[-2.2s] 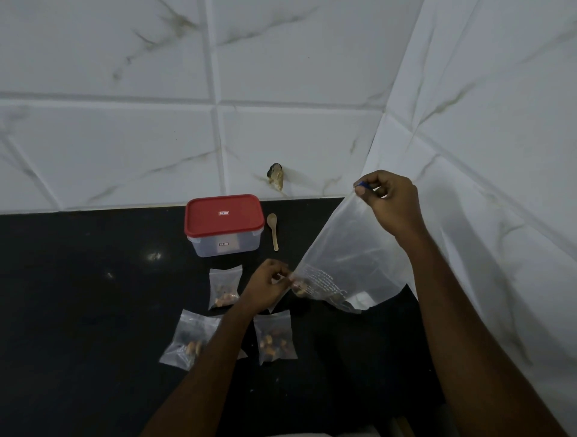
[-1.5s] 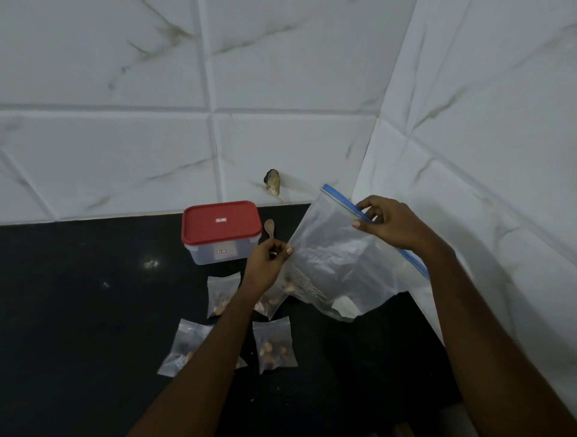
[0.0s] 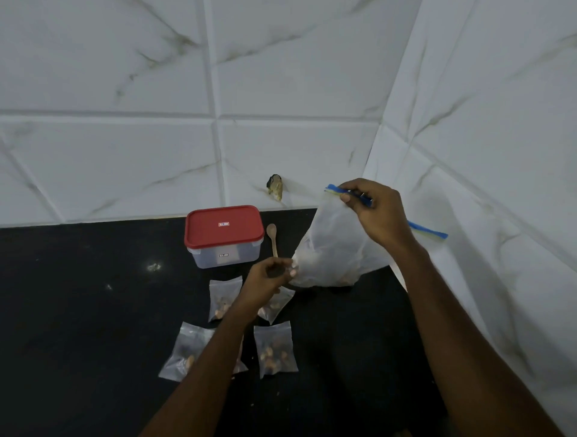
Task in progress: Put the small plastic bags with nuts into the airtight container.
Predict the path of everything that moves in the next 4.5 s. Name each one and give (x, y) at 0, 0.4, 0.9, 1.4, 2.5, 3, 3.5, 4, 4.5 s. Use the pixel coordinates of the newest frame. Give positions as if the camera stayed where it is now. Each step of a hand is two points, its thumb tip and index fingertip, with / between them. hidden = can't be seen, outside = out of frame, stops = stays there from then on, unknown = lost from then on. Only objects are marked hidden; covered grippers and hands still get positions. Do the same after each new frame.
large zip bag with blue seal: (341, 245) (343, 245) (345, 247) (330, 256) (321, 266) (320, 293) (330, 297) (323, 323) (325, 315)
left hand: (294, 272)/(293, 262) (290, 275)/(288, 271) (286, 272)/(285, 268) (294, 248)/(292, 257) (271, 238)/(267, 238) (280, 281)/(283, 258) (290, 297)/(287, 288) (281, 331)/(288, 320) (284, 291)/(283, 289)
right hand: (342, 193)/(337, 187) (351, 185)/(347, 182) (358, 184)/(355, 181) (340, 190)/(345, 194) (369, 261)/(366, 265) (361, 299)/(364, 272) (369, 325)/(375, 307) (353, 353)/(347, 328) (364, 312)/(372, 318)

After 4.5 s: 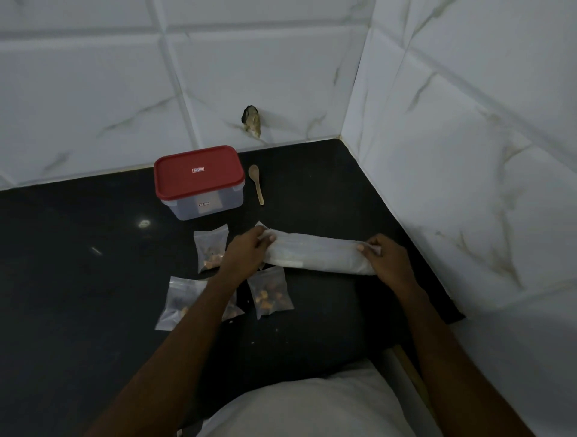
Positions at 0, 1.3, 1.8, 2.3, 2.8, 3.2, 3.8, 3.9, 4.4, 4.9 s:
large zip bag with blue seal: (317, 253) (318, 255) (325, 251) (355, 226) (374, 230) stops
red container lid: (198, 171) (198, 171) (198, 171) (198, 171) (198, 171) (198, 171) (199, 170) (199, 170) (197, 170) (241, 132)
left hand: (273, 235)/(271, 233) (282, 266)/(292, 231) (298, 239)/(295, 213) (298, 238)/(294, 216) (257, 227)/(253, 210) (196, 224)/(165, 215) (184, 212)/(181, 206) (183, 211)/(183, 209) (182, 211)/(182, 209) (188, 209)/(177, 204)
right hand: (356, 247)/(364, 252) (342, 247)/(350, 229) (333, 245)/(333, 237) (356, 240)/(360, 223) (318, 220)/(323, 201) (241, 204)/(240, 190) (166, 201)/(170, 174) (166, 199)/(171, 175) (163, 197)/(168, 174) (246, 104)/(249, 111)

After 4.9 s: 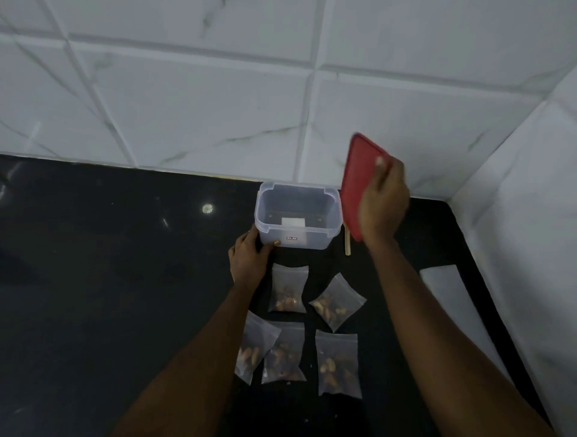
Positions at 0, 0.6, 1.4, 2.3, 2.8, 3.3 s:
large zip bag with blue seal: (462, 314) (462, 314) (449, 334) (397, 312) (393, 296) (363, 283)
red container lid: (362, 185) (400, 233) (394, 236) stops
left hand: (276, 239)/(265, 228) (295, 248)/(262, 242) (315, 248)/(289, 239) (375, 296)/(359, 273) (389, 280)/(377, 263) (341, 273)/(333, 265)
right hand: (383, 161)/(378, 166) (429, 248)/(437, 247) (452, 302)/(468, 293) (412, 319)/(419, 307) (407, 294)/(414, 295) (405, 303)/(418, 294)

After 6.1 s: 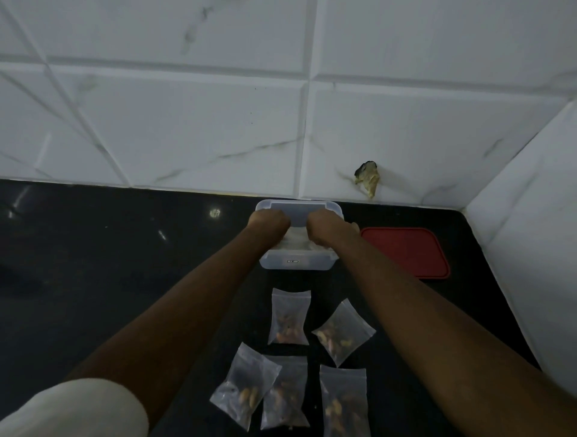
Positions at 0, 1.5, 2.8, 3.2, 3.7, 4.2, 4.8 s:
large zip bag with blue seal: (297, 240) (309, 251) stops
small plastic bag of nuts: (289, 317) (303, 301) (287, 235) (286, 235) (278, 239) stops
left hand: (273, 230)/(274, 226) (292, 300)/(299, 286) (271, 225)/(273, 218) (277, 225)/(278, 215) (315, 294)/(316, 285) (328, 332)/(330, 319) (335, 331)/(334, 327)
right hand: (317, 230)/(314, 224) (314, 304)/(308, 295) (297, 229)/(291, 222) (300, 230)/(298, 216) (360, 279)/(359, 270) (361, 338)/(363, 322) (352, 345)/(359, 335)

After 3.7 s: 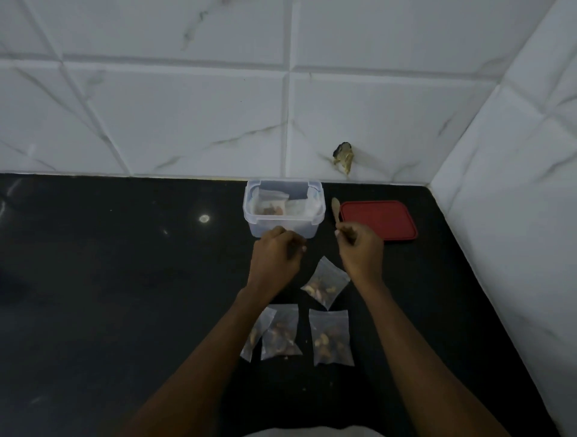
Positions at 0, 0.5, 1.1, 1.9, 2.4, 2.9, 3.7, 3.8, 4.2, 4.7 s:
small plastic bag of nuts: (325, 283) (328, 283) (327, 285) (302, 219) (295, 195) (296, 209) (298, 204) stops
small plastic bag of nuts: (257, 332) (257, 332) (257, 332) (257, 332) (257, 332) (257, 332) (257, 332) (257, 332) (250, 325) (286, 263)
left hand: (302, 247)/(303, 240) (315, 284)/(317, 274) (321, 282)/(320, 278) (293, 224)/(292, 202) (285, 199)/(282, 179) (290, 214)/(291, 203) (259, 272)/(254, 256) (259, 281)/(249, 268) (254, 302)/(250, 302) (274, 267)/(261, 248)
right hand: (339, 234)/(338, 227) (343, 286)/(345, 275) (336, 292)/(341, 284) (306, 229)/(311, 216) (309, 192)/(299, 179) (309, 203)/(308, 200) (302, 246)/(301, 245) (297, 261)/(294, 259) (282, 297)/(280, 296) (294, 265)/(290, 268)

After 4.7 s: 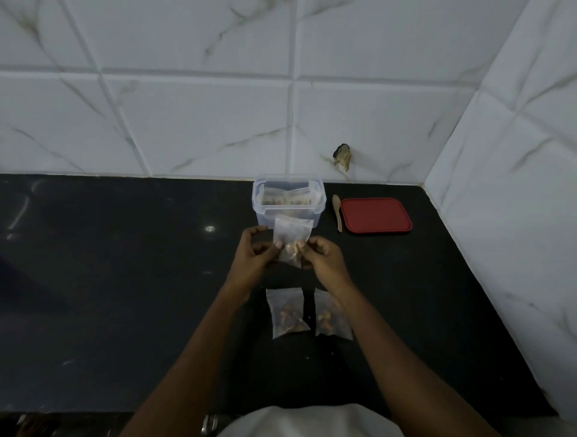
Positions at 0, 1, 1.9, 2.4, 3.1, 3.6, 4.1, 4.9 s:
small plastic bag of nuts: (291, 240) (291, 196) (282, 200) (280, 194) (280, 194) (280, 194) (280, 194) hidden
small plastic bag of nuts: (287, 313) (287, 313) (287, 313) (287, 313) (288, 311) (297, 262) (299, 231) (294, 186)
left hand: (280, 243)/(269, 229) (286, 205)/(287, 182) (272, 201)/(272, 190) (280, 190)/(279, 179) (280, 292)/(274, 284) (291, 243)/(285, 237) (291, 234)/(292, 223) (290, 191)/(288, 173)
right hand: (298, 243)/(295, 247) (292, 201)/(297, 187) (286, 200)/(289, 195) (292, 178)/(292, 177) (302, 268)/(300, 269) (303, 258)/(310, 252) (303, 244)/(304, 226) (301, 188)/(300, 174)

